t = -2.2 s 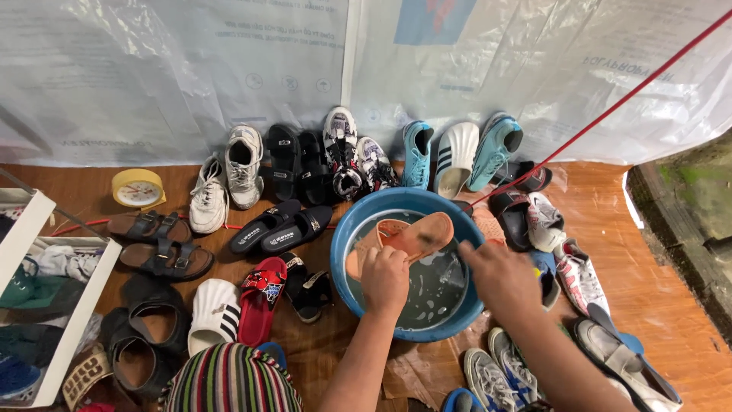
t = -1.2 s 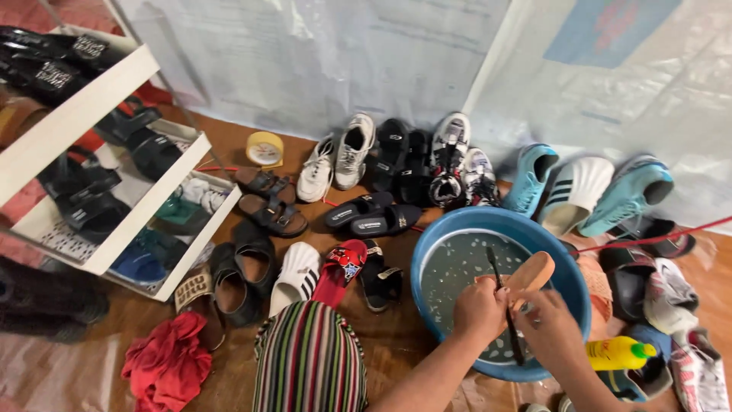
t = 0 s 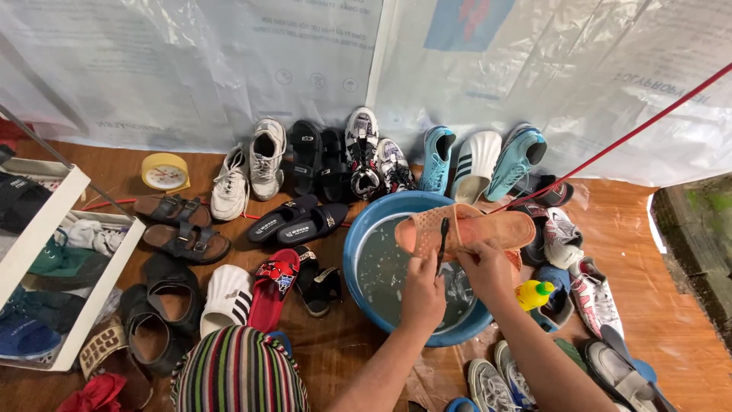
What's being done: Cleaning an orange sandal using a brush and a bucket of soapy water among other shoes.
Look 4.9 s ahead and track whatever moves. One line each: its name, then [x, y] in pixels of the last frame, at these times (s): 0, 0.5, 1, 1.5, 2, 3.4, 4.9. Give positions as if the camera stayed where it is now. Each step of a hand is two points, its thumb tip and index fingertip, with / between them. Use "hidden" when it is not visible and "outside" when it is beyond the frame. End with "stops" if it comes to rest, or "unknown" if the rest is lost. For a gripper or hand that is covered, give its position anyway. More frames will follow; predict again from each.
orange perforated sandal: [463, 233] [465, 233] [459, 235] [462, 232] [468, 229] stops
black toothbrush: [441, 248] [415, 244] [427, 240] [425, 237] [434, 237] [424, 239] [422, 234]
left hand: [436, 278]/[432, 248] [419, 268]/[414, 243] [425, 261]/[419, 246] [423, 257]/[423, 247] [428, 260]/[427, 251] [419, 257]/[418, 247] [419, 256]/[417, 242]
right hand: [458, 253]/[462, 254] [457, 255]/[464, 256] [455, 256]/[462, 262] [457, 257]/[461, 256] [462, 255]/[467, 255] [470, 257]/[476, 261] [466, 252]/[485, 265]

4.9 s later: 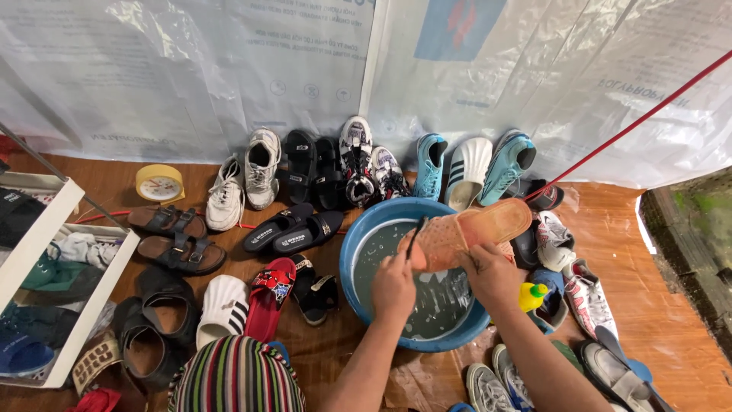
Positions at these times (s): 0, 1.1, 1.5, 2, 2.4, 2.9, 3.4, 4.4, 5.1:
black toothbrush: [413, 241] [435, 255] [441, 254] [440, 257] [439, 257] [424, 253] [419, 255] [442, 265] [442, 258]
left hand: [411, 263]/[408, 249] [427, 278]/[419, 263] [428, 280]/[427, 277] [428, 281]/[429, 280] [428, 281]/[427, 279] [420, 278]/[421, 276] [416, 279]/[417, 274] [429, 287]/[430, 283] [429, 283]/[429, 273]
right hand: [457, 258]/[476, 270] [457, 260]/[450, 255] [458, 261]/[451, 255] [464, 255]/[457, 253] [460, 254]/[457, 253] [464, 258]/[459, 255] [470, 253]/[470, 249] [483, 258]/[479, 244] [473, 259]/[473, 240]

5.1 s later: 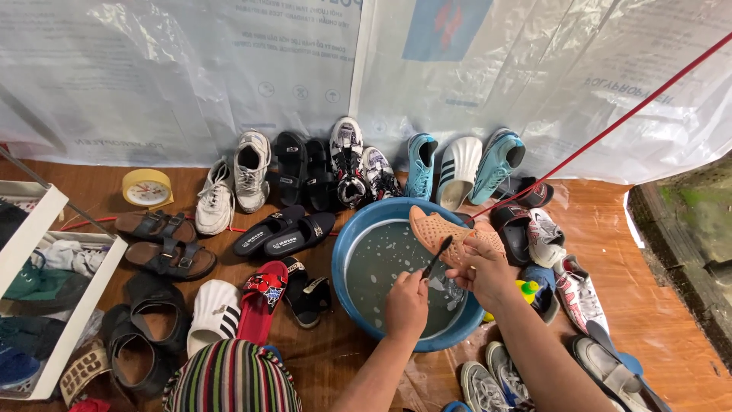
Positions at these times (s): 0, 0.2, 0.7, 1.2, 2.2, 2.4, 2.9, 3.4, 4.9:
orange perforated sandal: [454, 239] [456, 237] [456, 235] [450, 239] [471, 237] [470, 235] [472, 237] [470, 236] [477, 233]
black toothbrush: [436, 259] [448, 266] [450, 274] [435, 256] [418, 254] [440, 263] [422, 253] [421, 253] [449, 261]
left hand: [423, 284]/[423, 274] [432, 288]/[431, 279] [432, 293]/[433, 283] [421, 280]/[421, 272] [414, 281]/[415, 275] [428, 286]/[428, 280] [417, 279]/[418, 274] [417, 278]/[420, 279] [435, 286]/[436, 281]
right hand: [466, 259]/[466, 240] [474, 259]/[471, 237] [477, 252]/[474, 234] [463, 254]/[467, 239] [480, 245]/[480, 240] [475, 247]/[475, 241] [464, 253]/[462, 248] [460, 256]/[459, 251] [463, 257]/[467, 260]

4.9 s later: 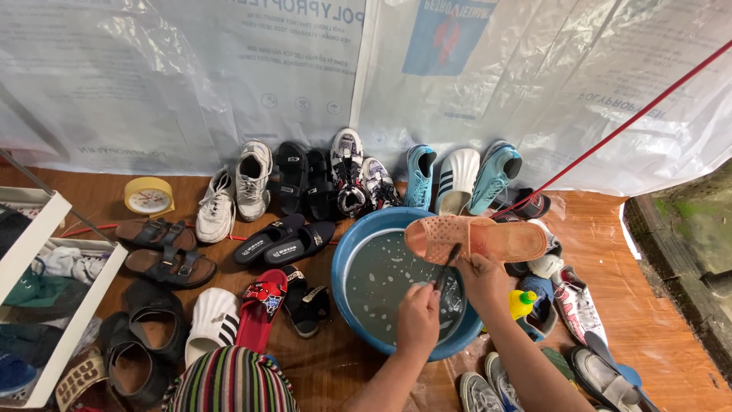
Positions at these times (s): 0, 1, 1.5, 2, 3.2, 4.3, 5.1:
orange perforated sandal: [474, 240] [468, 237] [476, 233] [474, 238] [466, 242] [458, 250] [462, 251]
black toothbrush: [446, 268] [422, 252] [402, 252] [406, 250] [420, 252] [412, 256] [416, 259]
left hand: [432, 292]/[433, 288] [416, 279]/[418, 288] [400, 273]/[401, 275] [404, 276]/[406, 272] [414, 274]/[410, 271] [410, 283]/[411, 292] [410, 285]/[410, 285]

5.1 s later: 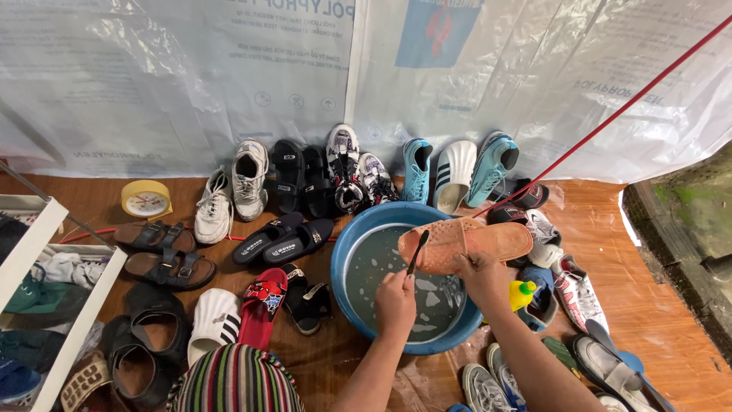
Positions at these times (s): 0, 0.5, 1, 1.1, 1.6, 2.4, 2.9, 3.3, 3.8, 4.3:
orange perforated sandal: [463, 245] [464, 249] [463, 248] [463, 246] [468, 245] [483, 249] [473, 245] [461, 245] [472, 235] [466, 236]
black toothbrush: [416, 254] [423, 259] [424, 260] [445, 265] [446, 267] [415, 265] [397, 263] [440, 260] [456, 274] [458, 273]
left hand: [411, 280]/[412, 280] [418, 283]/[420, 286] [420, 282]/[420, 290] [435, 286]/[432, 291] [433, 287]/[433, 294] [385, 315]/[386, 327] [396, 276]/[398, 272] [427, 282]/[427, 277] [433, 290]/[437, 283] [436, 291]/[438, 286]
right hand: [460, 259]/[462, 263] [462, 258]/[457, 257] [459, 261]/[461, 252] [461, 259]/[463, 251] [469, 255]/[469, 247] [491, 253]/[499, 246] [487, 258]/[490, 250] [482, 270]/[478, 248] [501, 264]/[497, 239] [497, 256]/[493, 240]

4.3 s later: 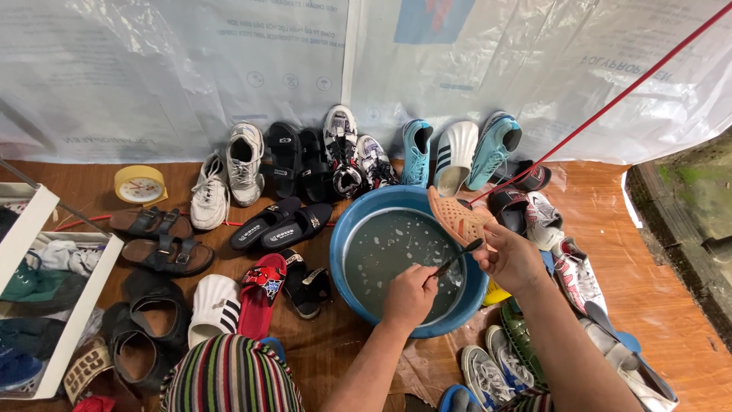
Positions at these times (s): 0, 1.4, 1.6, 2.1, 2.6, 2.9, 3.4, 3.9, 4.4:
orange perforated sandal: [463, 220] [477, 231] [484, 229] [473, 226] [472, 229] [481, 225] [474, 230] [467, 235] [479, 225]
black toothbrush: [455, 257] [415, 241] [445, 253] [442, 252] [432, 249] [438, 250] [430, 245] [424, 244] [419, 246]
left hand: [433, 276]/[435, 271] [404, 265]/[406, 263] [427, 274]/[428, 270] [424, 276]/[425, 269] [422, 280]/[423, 269] [426, 282]/[427, 270] [418, 270]/[421, 267] [416, 269]/[417, 266] [411, 271]/[411, 267]
right hand: [495, 239]/[491, 223] [485, 237]/[488, 223] [492, 234]/[494, 219] [491, 235]/[494, 223] [490, 233]/[491, 223] [480, 237]/[480, 224] [473, 242]/[471, 232] [466, 246]/[463, 234] [473, 238]/[473, 234]

